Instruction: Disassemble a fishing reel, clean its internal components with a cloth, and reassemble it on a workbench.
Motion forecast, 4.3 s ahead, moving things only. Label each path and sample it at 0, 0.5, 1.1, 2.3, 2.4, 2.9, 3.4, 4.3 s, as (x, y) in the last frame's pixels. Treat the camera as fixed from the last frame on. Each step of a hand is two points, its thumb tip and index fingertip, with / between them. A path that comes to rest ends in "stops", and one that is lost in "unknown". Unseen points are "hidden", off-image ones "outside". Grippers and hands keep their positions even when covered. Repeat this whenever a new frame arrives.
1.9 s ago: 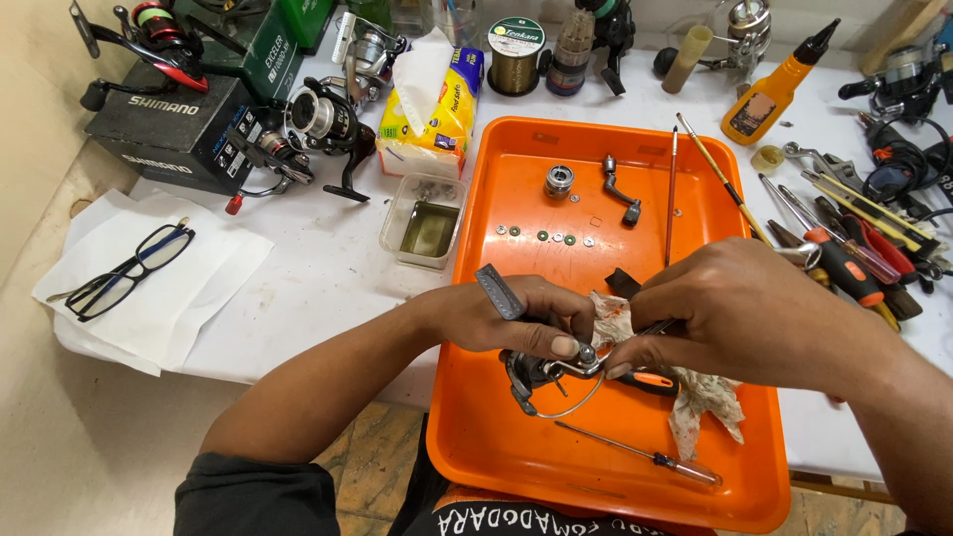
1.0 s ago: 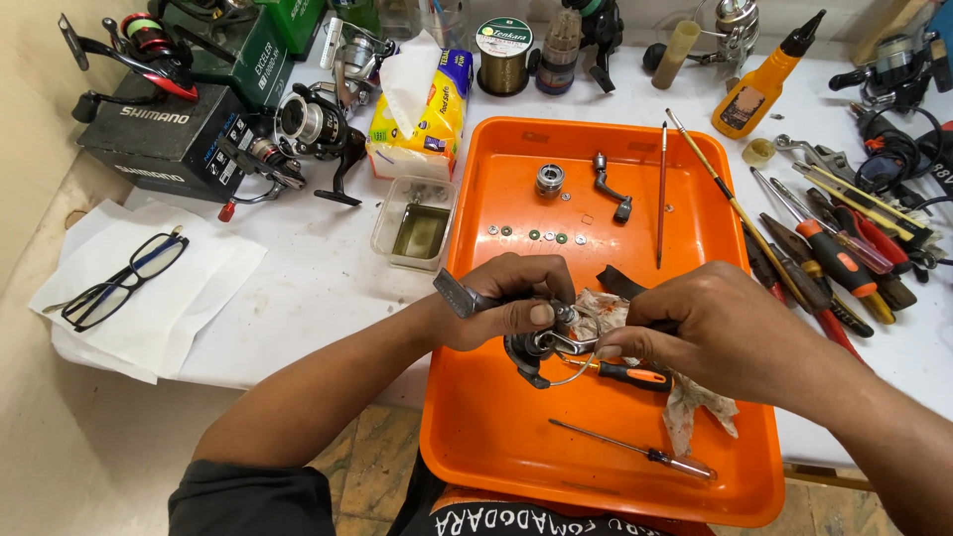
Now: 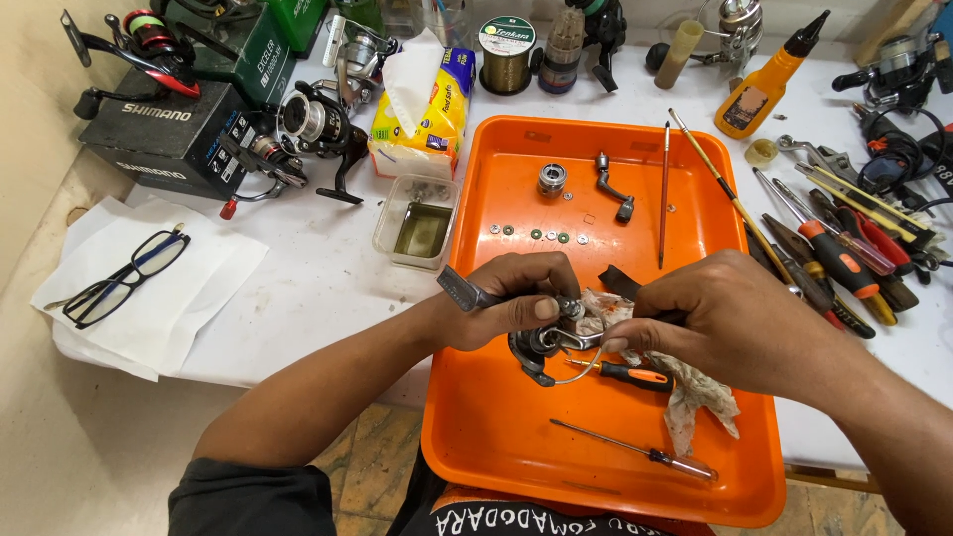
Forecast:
grey spinning reel body: (533, 337) (533, 318) (528, 290) (537, 368) (536, 366) (535, 308) (542, 327) (528, 297)
silver ring wrench: (599, 338) (593, 324) (589, 306) (653, 324) (652, 323) (594, 313) (600, 329) (593, 316)
left hand: (557, 303)/(568, 314) (544, 285)/(563, 288) (535, 287)/(549, 257) (578, 351)/(567, 361) (579, 350)/(563, 357) (543, 288)/(561, 278) (562, 296)/(573, 300) (537, 313)/(551, 272)
right hand: (609, 345)/(646, 352) (610, 328)/(655, 357) (603, 311)/(640, 363) (611, 376)/(649, 345) (609, 372)/(653, 341) (611, 315)/(676, 337) (622, 334)/(643, 337) (612, 320)/(636, 351)

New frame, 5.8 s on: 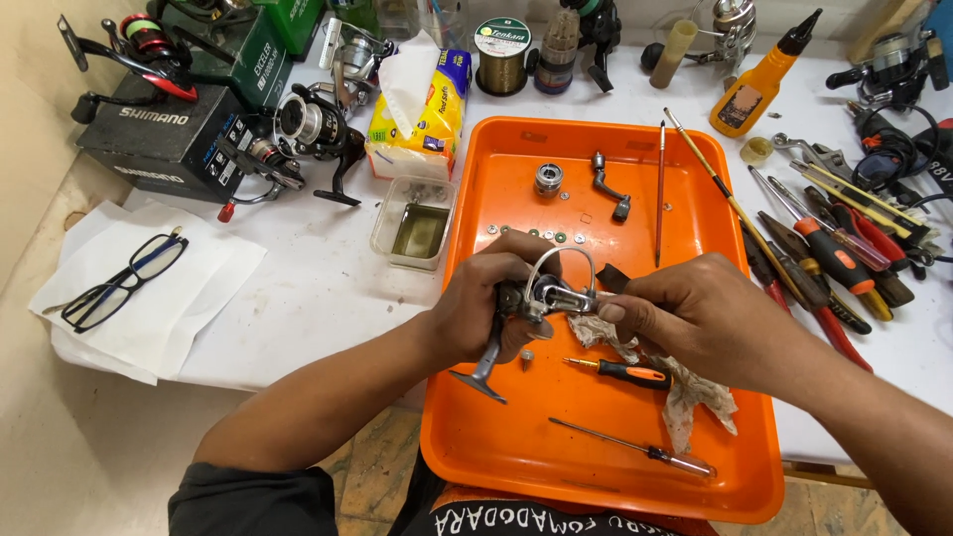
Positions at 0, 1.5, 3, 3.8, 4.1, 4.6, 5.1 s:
grey spinning reel body: (518, 302) (531, 293) (533, 307) (520, 351) (521, 356) (527, 312) (525, 293)
silver ring wrench: (584, 302) (591, 319) (581, 319) (640, 321) (640, 320) (632, 312) (670, 312)
left hand: (543, 325)/(525, 284) (545, 295)/(559, 277) (544, 291)/(555, 287) (555, 336)/(552, 338) (558, 341)/(546, 343) (545, 292)/(566, 291) (535, 236)/(536, 266)
right hand: (601, 308)/(630, 353) (605, 322)/(621, 333) (594, 323)/(600, 326) (590, 357)/(649, 335) (588, 360)/(650, 333) (621, 352)/(645, 323) (656, 309)/(626, 283)

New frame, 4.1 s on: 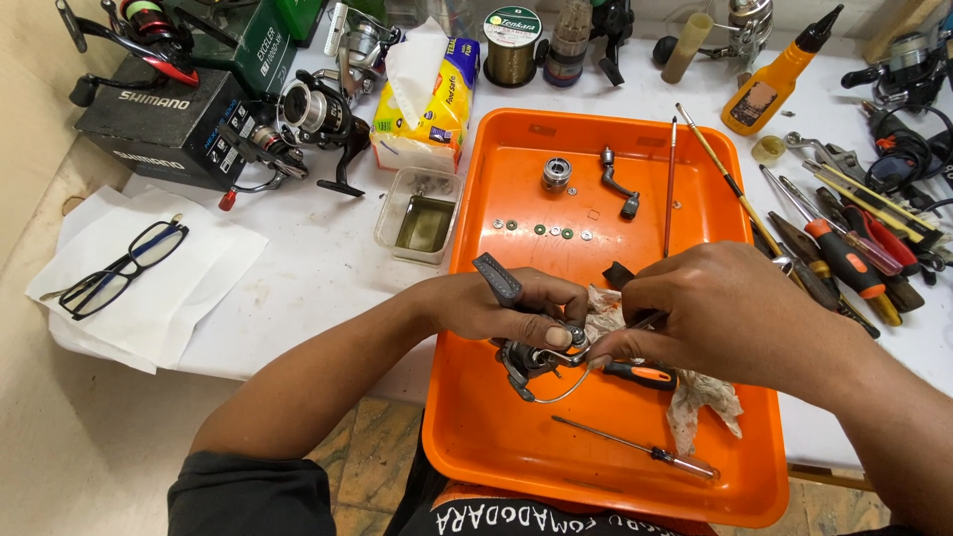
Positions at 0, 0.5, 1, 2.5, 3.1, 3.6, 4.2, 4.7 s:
grey spinning reel body: (529, 354) (536, 309) (534, 289) (517, 271) (526, 270) (529, 277) stops
silver ring wrench: (649, 320) (642, 311) (681, 312) (657, 405) (682, 416) (676, 358) (688, 372) (671, 365)
left hand: (568, 340)/(554, 341) (556, 290)/(576, 289) (547, 231)/(546, 262) (483, 215)/(535, 181) (494, 228)/(541, 228) (502, 228)/(547, 157) (507, 242)/(552, 174) (507, 238)/(549, 165)
right hand: (595, 359)/(659, 333) (630, 352)/(655, 323) (666, 309)/(636, 282) (603, 404)/(569, 350) (629, 439)/(604, 415) (621, 341)/(621, 280) (626, 390)/(661, 385) (621, 376)/(632, 362)

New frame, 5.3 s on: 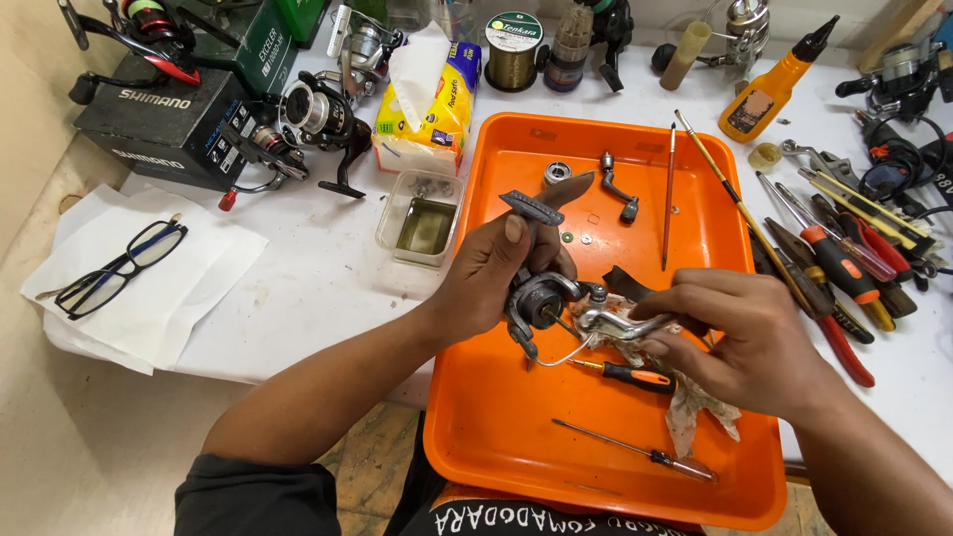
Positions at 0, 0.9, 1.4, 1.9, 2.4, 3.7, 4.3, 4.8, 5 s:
grey spinning reel body: (536, 295) (548, 307) (543, 309) (548, 288) (559, 306) (555, 311) (557, 309) (558, 298) (557, 293)
silver ring wrench: (658, 322) (597, 331) (591, 329) (610, 303) (607, 318) (604, 298) (603, 320) (601, 307) (599, 300)
left hand: (520, 226)/(532, 269) (546, 236)/(595, 274) (507, 286)/(540, 199) (585, 340)/(574, 180) (580, 280)/(602, 190) (615, 320)/(622, 337) (576, 277)/(601, 203) (561, 258)/(584, 203) (557, 280)/(565, 235)
right hand: (647, 345)/(637, 313) (619, 330)/(626, 324) (611, 325)/(613, 344) (635, 303)/(630, 324) (627, 310)/(626, 313) (624, 289)/(607, 348) (631, 322)/(641, 346) (622, 300)/(626, 338) (618, 293)/(618, 347)

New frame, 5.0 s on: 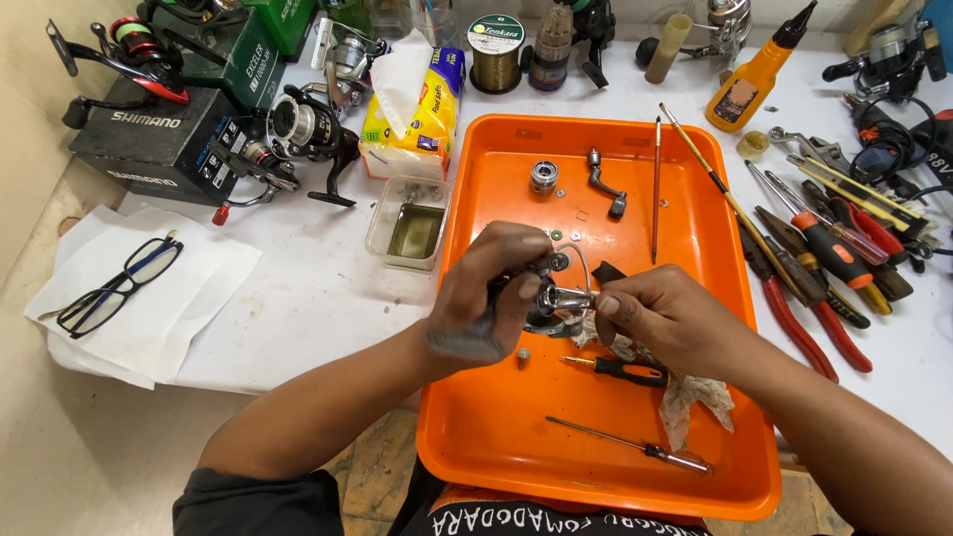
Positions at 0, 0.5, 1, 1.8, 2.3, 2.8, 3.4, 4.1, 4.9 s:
grey spinning reel body: (533, 295) (536, 273) (540, 299) (540, 278) (538, 312) (542, 287) (543, 320) (542, 286) (543, 318)
silver ring wrench: (581, 299) (586, 288) (587, 305) (598, 291) (585, 319) (594, 281) (592, 329) (583, 296) (592, 329)
left hand: (533, 282)/(538, 237) (533, 252)/(544, 201) (559, 253)/(588, 259) (534, 266)/(536, 218) (567, 262)/(594, 241) (564, 295)/(573, 273) (572, 274)/(602, 247) (540, 250)/(547, 219) (559, 274)/(588, 235)
right hand: (599, 291)/(602, 345) (604, 288)/(611, 351) (607, 306)/(633, 333) (618, 280)/(617, 348) (602, 321)/(632, 339) (605, 277)/(615, 357) (610, 329)/(636, 344) (596, 285)/(620, 340) (607, 314)/(640, 346)

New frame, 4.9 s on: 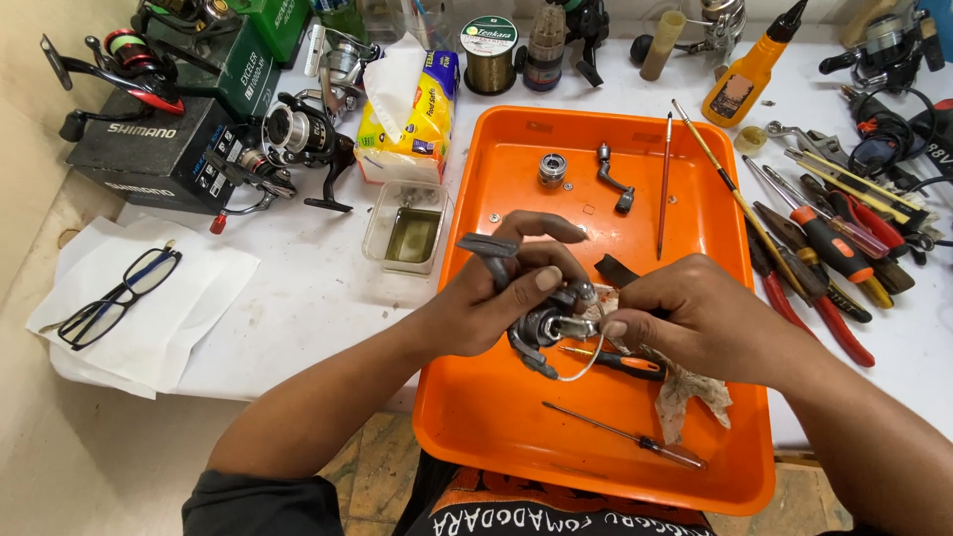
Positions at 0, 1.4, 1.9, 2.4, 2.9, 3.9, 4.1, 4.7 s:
grey spinning reel body: (536, 319) (533, 312) (535, 296) (529, 300) (533, 307) (547, 302) (558, 304) (578, 283)
silver ring wrench: (587, 328) (577, 320) (580, 295) (577, 309) (574, 308) (605, 317) (607, 316) (631, 272)
left hand: (551, 273)/(579, 233) (539, 269)/(555, 238) (543, 287)/(551, 275) (523, 261)/(545, 218) (554, 259)/(566, 237) (544, 263)/(552, 216) (549, 275)/(558, 248) (556, 288)/(563, 277)
right hand: (601, 312)/(636, 344) (587, 315)/(622, 347) (601, 282)/(615, 366) (587, 303)/(620, 355) (584, 297)/(615, 341) (583, 374)/(592, 229) (584, 352)/(581, 249) (597, 330)/(611, 245)

